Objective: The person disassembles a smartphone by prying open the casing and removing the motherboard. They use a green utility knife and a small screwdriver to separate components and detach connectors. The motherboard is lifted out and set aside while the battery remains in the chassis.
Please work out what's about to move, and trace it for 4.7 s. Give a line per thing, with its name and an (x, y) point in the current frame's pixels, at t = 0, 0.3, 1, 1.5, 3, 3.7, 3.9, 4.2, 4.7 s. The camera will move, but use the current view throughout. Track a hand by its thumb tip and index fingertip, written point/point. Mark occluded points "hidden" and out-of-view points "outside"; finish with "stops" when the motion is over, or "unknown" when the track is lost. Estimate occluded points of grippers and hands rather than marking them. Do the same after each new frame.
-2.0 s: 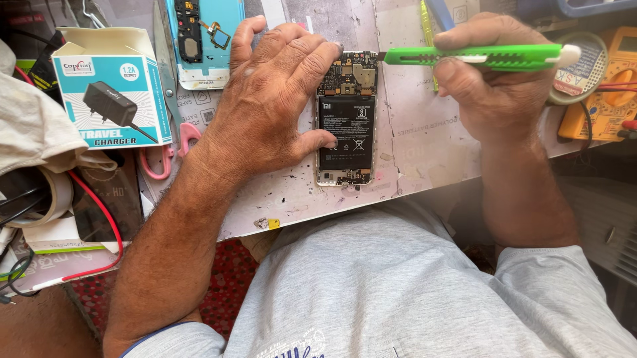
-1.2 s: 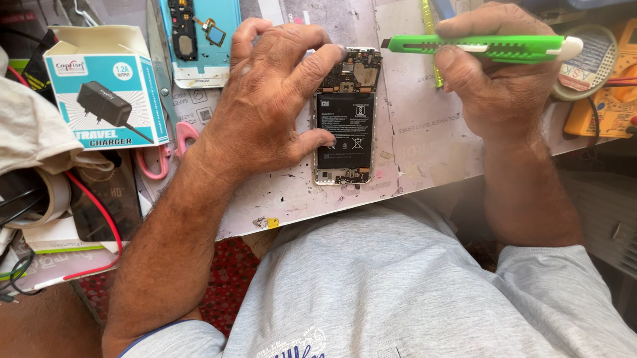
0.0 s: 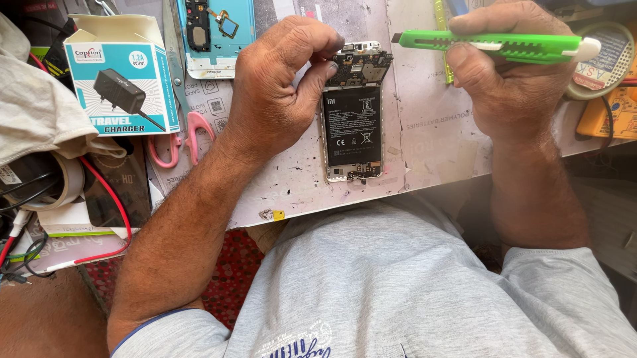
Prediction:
green utility knife: (496, 45) (494, 47) (456, 81) (458, 56) (486, 54) (503, 58) (504, 57) (501, 56) (498, 65)
phone motherboard: (359, 69) (357, 69) (352, 66) (350, 63) (351, 51) (350, 58) (351, 64) (351, 64) (352, 74)
left hand: (334, 62)/(336, 49) (331, 59)/(332, 54) (327, 59)/(329, 40) (325, 61)/(328, 37) (320, 52)/(318, 28) (316, 57)/(307, 21) (318, 61)/(311, 25) (320, 62)/(312, 26) (322, 65)/(317, 37)
right hand: (458, 42)/(462, 30) (457, 44)/(462, 31) (417, 83)/(418, 68) (423, 66)/(424, 53) (445, 59)/(450, 43) (463, 60)/(469, 43) (463, 57)/(476, 38) (461, 55)/(475, 34) (463, 59)/(472, 42)

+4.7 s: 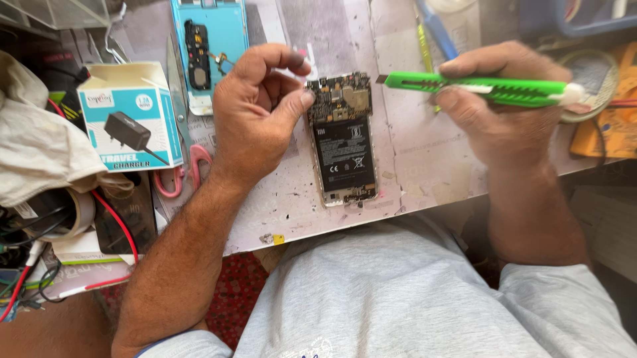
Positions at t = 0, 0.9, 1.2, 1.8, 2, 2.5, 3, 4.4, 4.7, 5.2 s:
green utility knife: (480, 87) (474, 157) (464, 154) (483, 118) (488, 108) (490, 112) (506, 115) (512, 108) stops
phone motherboard: (339, 97) hidden hidden (199, 45) (220, 39) (217, 17) (212, 39) hidden hidden (194, 29)
right hand: (445, 82)/(454, 65) (441, 182)/(430, 172) (450, 178)/(429, 163) (487, 130)/(479, 110) (481, 123)/(476, 100) (484, 123)/(481, 101) (482, 127)/(478, 109) (495, 121)/(479, 105) (506, 116)/(480, 106) (506, 114)/(480, 104)

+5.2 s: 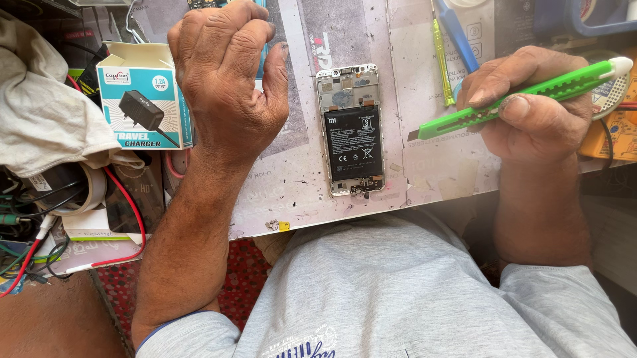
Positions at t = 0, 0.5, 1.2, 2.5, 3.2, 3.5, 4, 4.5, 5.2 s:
green utility knife: (521, 100) (521, 101) (522, 100) (513, 97) (415, 114) (432, 133) stops
phone motherboard: (206, 3) (206, 3) (206, 3) (206, 3) (206, 3) (206, 3) (226, 20) (213, 84) (278, 18)
left hand: (277, 48)/(274, 30) (278, 48)/(276, 32) (277, 49)/(276, 32) (216, 13)/outside (210, 24)/outside (211, 0)/outside (215, 9)/outside (213, 58)/outside (248, 69)/outside
right hand: (515, 108)/(489, 98) (517, 108)/(490, 98) (518, 107)/(491, 99) (515, 93)/(488, 90) (421, 125)/(397, 105) (424, 139)/(395, 110) (427, 126)/(431, 122) (413, 95)/(418, 95) (392, 62)/(396, 56)

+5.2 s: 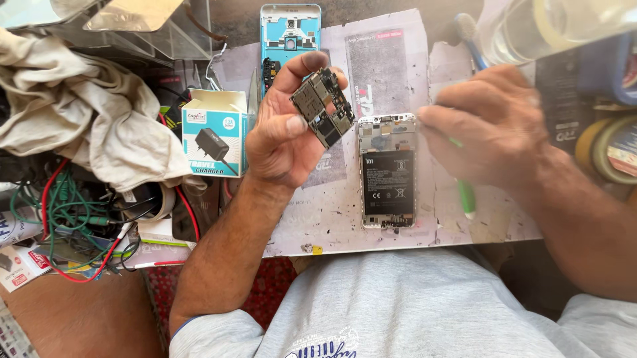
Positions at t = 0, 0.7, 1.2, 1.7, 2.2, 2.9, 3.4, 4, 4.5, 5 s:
phone motherboard: (322, 107) (352, 123) (355, 117) (346, 106) (342, 108) (350, 116) (349, 118) (351, 118) (355, 119) (363, 124)
left hand: (298, 124)/(319, 66) (343, 154)/(336, 98) (347, 147)/(335, 86) (326, 137)/(326, 81) (318, 134)/(327, 83) (319, 135)/(338, 83) (315, 136)/(339, 85) (319, 139)/(341, 88) (328, 142)/(342, 89) (342, 156)/(343, 92)
right hand: (422, 117)/(424, 115) (431, 119)/(430, 111) (429, 120)/(428, 112) (429, 123)/(417, 121) (426, 137)/(411, 132) (441, 132)/(417, 122) (442, 127)/(420, 120) (441, 127)/(421, 121) stops

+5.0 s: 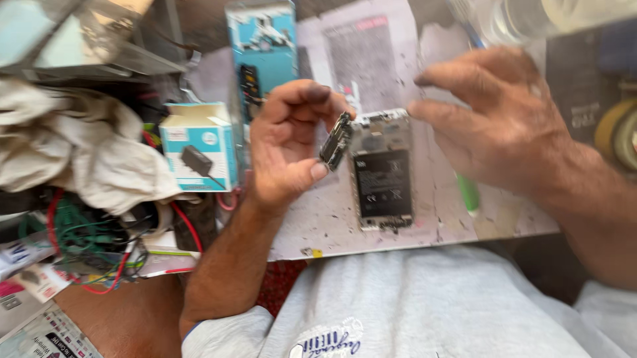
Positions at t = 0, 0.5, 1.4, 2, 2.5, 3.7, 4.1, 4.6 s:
phone motherboard: (336, 141) (365, 134) (376, 131) (371, 132) (382, 129) (376, 119) (373, 119) (346, 98)
left hand: (325, 167)/(322, 93) (360, 152)/(363, 115) (371, 146)/(373, 112) (375, 150)/(363, 106) (364, 149)/(362, 110) (354, 134)/(355, 115) (351, 129)/(352, 106) (327, 117)/(322, 101)
right hand: (438, 117)/(417, 113) (426, 108)/(411, 104) (398, 160)/(386, 95) (400, 146)/(405, 76) (414, 148)/(424, 81) (433, 137)/(415, 93) (434, 134)/(419, 88) (429, 116)/(412, 110)

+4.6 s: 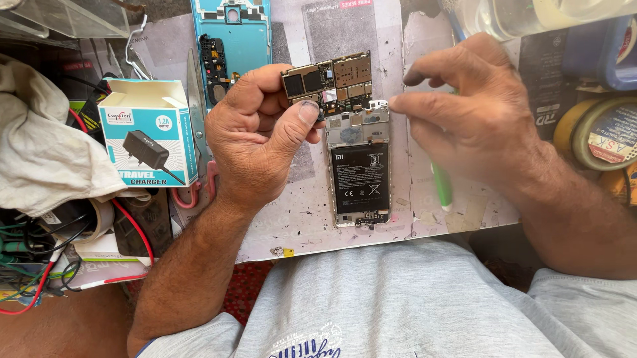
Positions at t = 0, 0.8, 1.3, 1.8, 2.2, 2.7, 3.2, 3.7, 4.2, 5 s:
phone motherboard: (328, 86) (326, 84) (325, 81) (330, 80) (332, 81) (334, 82) (337, 86) (379, 154) (378, 103) (355, 187)
phone chassis with battery: (359, 165) (359, 165) (359, 165) (359, 165) (359, 165) (359, 165) (359, 165) (359, 165) (359, 165) (335, 141)
left hand: (307, 107)/(301, 89) (306, 103)/(300, 84) (304, 103)/(300, 83) (309, 101)/(307, 75) (310, 101)/(309, 75) (312, 102)/(311, 79) (316, 105)/(317, 84) (361, 156)/(359, 140) (345, 160)/(296, 110) (356, 178)/(286, 120)
right hand: (411, 108)/(396, 102) (400, 131)/(381, 122) (402, 131)/(381, 124) (395, 133)/(385, 120) (400, 130)/(385, 120) unknown

